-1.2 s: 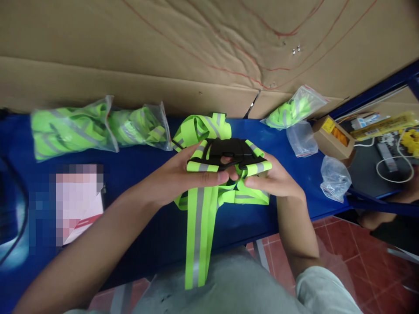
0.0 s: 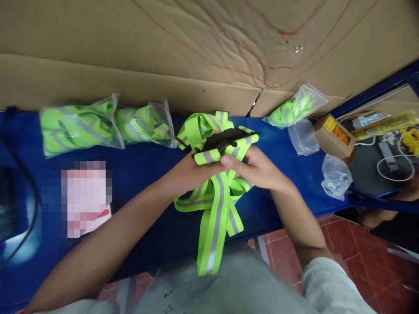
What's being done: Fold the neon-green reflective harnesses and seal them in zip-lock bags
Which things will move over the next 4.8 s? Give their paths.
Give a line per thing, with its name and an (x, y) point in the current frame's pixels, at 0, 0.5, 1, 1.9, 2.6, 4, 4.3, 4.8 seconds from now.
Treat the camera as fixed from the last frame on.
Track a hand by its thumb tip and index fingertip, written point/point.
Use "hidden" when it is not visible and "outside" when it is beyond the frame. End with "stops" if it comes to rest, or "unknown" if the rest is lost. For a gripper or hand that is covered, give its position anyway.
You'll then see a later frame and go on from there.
neon-green reflective harness: (221, 173) (216, 177) (217, 162) (218, 168) (214, 164) (226, 154) (219, 154) (216, 156)
left hand: (238, 163)/(236, 152) (232, 163)/(229, 163) (236, 171)/(236, 172) (233, 181)/(244, 180) (230, 183)/(231, 165) (232, 188)/(235, 179) (231, 179)/(233, 172) (229, 172)/(228, 162)
right hand: (225, 157)/(219, 155) (204, 155)/(201, 141) (218, 124)/(221, 114) (212, 134)/(226, 151) (207, 144)/(219, 144) (218, 133)/(229, 140) (216, 121)/(213, 128) (202, 151)/(208, 136)

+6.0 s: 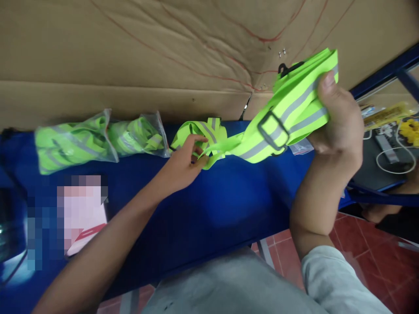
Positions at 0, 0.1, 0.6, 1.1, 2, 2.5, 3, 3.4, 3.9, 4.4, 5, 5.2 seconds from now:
neon-green reflective harness: (288, 109) (279, 114) (245, 128) (229, 125) (226, 123) (239, 114) (266, 105) (250, 123) (227, 152) (219, 152) (207, 169) (202, 163)
left hand: (212, 159)/(208, 142) (212, 168)/(213, 137) (210, 159)/(211, 160) (177, 123)/(191, 137) unknown
right hand: (316, 76)/(293, 88) (300, 86)/(286, 94) (274, 88)/(265, 107) (263, 94)/(266, 110) (257, 92)/(268, 105) (269, 86)/(278, 83) (278, 85)/(283, 73) (249, 110)/(251, 102) (217, 145)/(221, 133) (214, 131)/(205, 151) (201, 156)/(192, 133) (190, 179)/(189, 134)

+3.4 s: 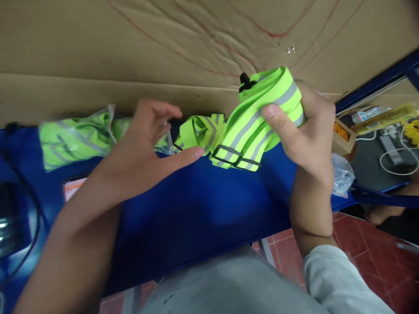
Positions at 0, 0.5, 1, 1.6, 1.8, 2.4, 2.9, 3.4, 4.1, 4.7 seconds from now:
neon-green reflective harness: (259, 120) (234, 149) (226, 149) (213, 167) (207, 161) (231, 155) (227, 153) (212, 169) (209, 167) (231, 158)
left hand: (203, 152)/(188, 119) (235, 191)/(234, 177) (231, 189)/(232, 176) (229, 185)/(233, 168) (224, 186)/(227, 167) (228, 182)/(220, 178) (217, 169)/(205, 170) (208, 148)/(191, 121) (209, 181)/(222, 136) (213, 153)/(225, 145)
right hand: (260, 107)/(260, 99) (227, 142)/(229, 130) (223, 128)/(212, 149) (209, 154)/(199, 130) (196, 177)/(195, 132) (222, 155)/(222, 150) (228, 146)/(214, 155) (205, 199)/(195, 162) (208, 194)/(194, 137) (232, 160)/(234, 157)

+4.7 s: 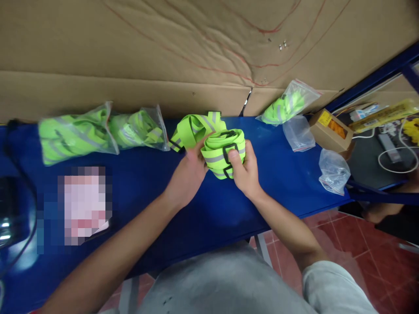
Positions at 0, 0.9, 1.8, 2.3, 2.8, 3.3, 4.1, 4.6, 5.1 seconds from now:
neon-green reflective harness: (225, 153) (218, 210) (217, 202) (209, 192) (204, 179) (205, 180) (206, 180) (219, 172) (224, 170)
clear zip-lock bag: (299, 133) (291, 140) (218, 166) (221, 164) (217, 164) (224, 169) (197, 150) (209, 155) (219, 168)
left hand: (204, 146)/(219, 140) (226, 231)/(224, 205) (227, 218)/(223, 197) (221, 200)/(210, 187) (205, 189)/(192, 168) (207, 189)/(192, 171) (204, 179)/(212, 170) (202, 180)/(215, 191) (217, 200)/(215, 212)
right hand: (225, 155)/(229, 153) (289, 148)/(289, 145) (231, 194)/(217, 184) (229, 197)/(227, 197) (206, 201)/(197, 191) (210, 205)/(188, 200) (205, 203)/(208, 180) (214, 183)/(229, 171) (228, 179)/(237, 175)

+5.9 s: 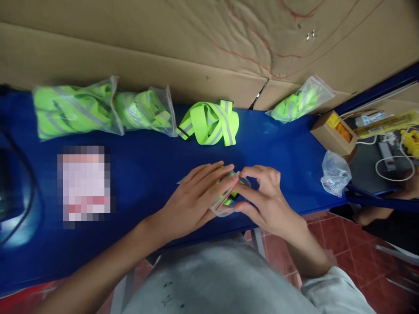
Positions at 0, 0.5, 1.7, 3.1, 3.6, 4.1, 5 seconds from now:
neon-green reflective harness: (227, 195) (210, 193) (205, 205) (209, 201) (211, 206) (215, 212) (215, 213)
clear zip-lock bag: (223, 195) (209, 186) (204, 198) (209, 195) (211, 200) (212, 208) (212, 208)
left hand: (225, 205)/(239, 180) (204, 179)/(222, 161) (207, 170)/(217, 170) (203, 164)/(209, 166) (207, 169)/(214, 170) (212, 177)/(218, 170) (212, 177)/(212, 178)
right hand: (234, 208)/(228, 188) (234, 190)/(234, 179) (227, 178)/(232, 174) (227, 170)/(229, 170) (224, 175)/(225, 174) (223, 179)/(223, 179) (218, 177)/(219, 179)

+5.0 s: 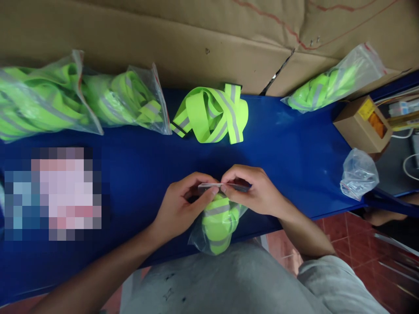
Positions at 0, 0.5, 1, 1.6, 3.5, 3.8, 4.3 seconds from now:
neon-green reflective harness: (219, 222) (223, 214) (269, 146) (291, 143) stops
clear zip-lock bag: (216, 219) (221, 212) (270, 143) (291, 140) stops
neon-green reflective harness: (211, 114) (211, 114) (211, 114) (225, 115) (216, 198) (212, 189) (225, 204)
left hand: (215, 187)/(215, 187) (208, 178)/(217, 182) (209, 180)/(214, 169) (225, 143)/(237, 103) unknown
right hand: (223, 188)/(224, 189) (225, 177)/(232, 181) (296, 96)/(293, 110) (344, 190)/(363, 177) (259, 185)/(250, 170) (238, 210)/(241, 180) (256, 217)/(260, 195)

